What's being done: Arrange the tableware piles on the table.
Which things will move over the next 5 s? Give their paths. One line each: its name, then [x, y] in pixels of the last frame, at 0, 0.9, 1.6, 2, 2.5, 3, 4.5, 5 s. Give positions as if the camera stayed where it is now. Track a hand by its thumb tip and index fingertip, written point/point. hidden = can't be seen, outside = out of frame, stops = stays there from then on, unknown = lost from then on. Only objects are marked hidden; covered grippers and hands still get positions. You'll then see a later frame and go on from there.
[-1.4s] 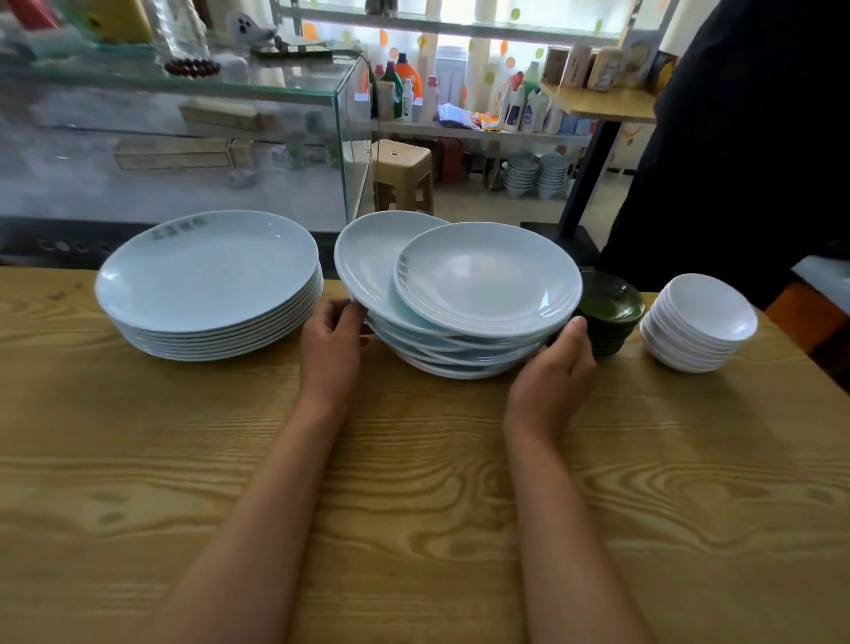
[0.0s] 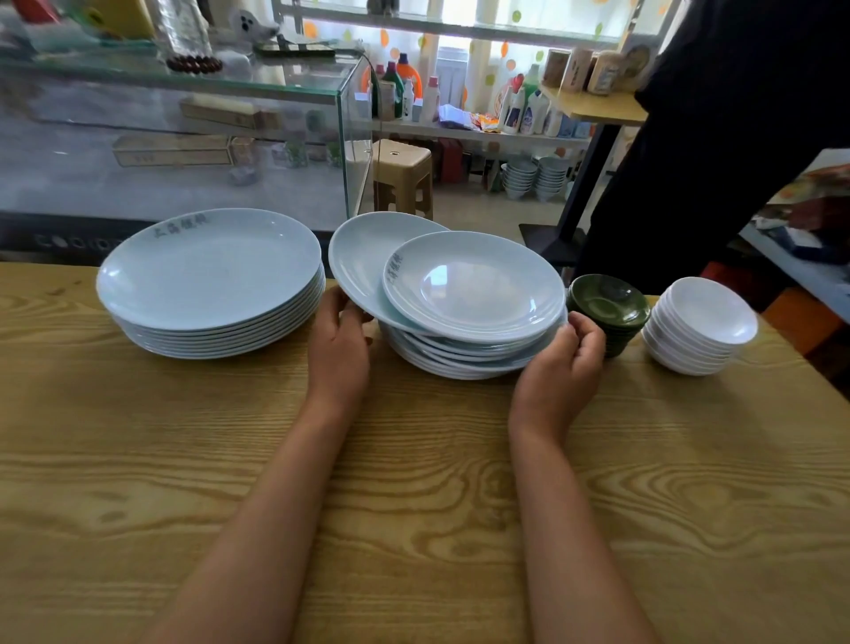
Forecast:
stack of round white plates: [460, 300] [465, 301] [470, 304] [468, 305] [468, 307] [463, 306] [404, 289] [403, 295]
left hand: [357, 295]/[365, 272] [376, 300]/[367, 281] [379, 302]/[372, 274] [382, 302]/[375, 270] [381, 305]/[388, 287] [398, 309]/[382, 273] [406, 321]/[410, 322] [618, 329]/[617, 297]
right hand: [570, 329]/[566, 311] [556, 323]/[546, 308] [564, 324]/[574, 304] [560, 321]/[568, 301] [560, 323]/[555, 312] [542, 325]/[549, 307] [504, 320]/[490, 309] [650, 351]/[654, 327]

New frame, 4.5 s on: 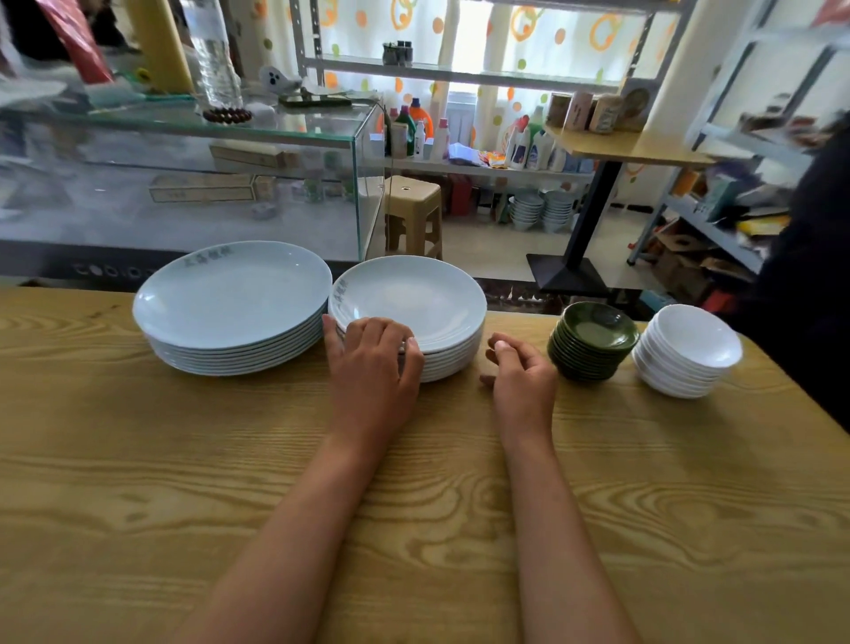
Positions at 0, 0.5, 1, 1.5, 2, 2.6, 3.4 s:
stack of small green bowls: [592, 341] [592, 341] [586, 331] [527, 313] [519, 320] stops
stack of small white bowls: [687, 351] [687, 351] [687, 351] [687, 351] [687, 351] [667, 342] [603, 325]
left hand: [410, 342]/[414, 343] [608, 351]/[608, 322] [602, 351]/[597, 341] [553, 310]/[538, 314] [708, 366]/[725, 341] [684, 364]/[677, 354] [619, 325]/[617, 334]
right hand: [502, 343]/[489, 332] [642, 373]/[647, 350] [644, 341]/[616, 325] [608, 324]/[557, 322] [818, 380]/[781, 375] [763, 352]/[713, 333] [681, 317]/[638, 305]

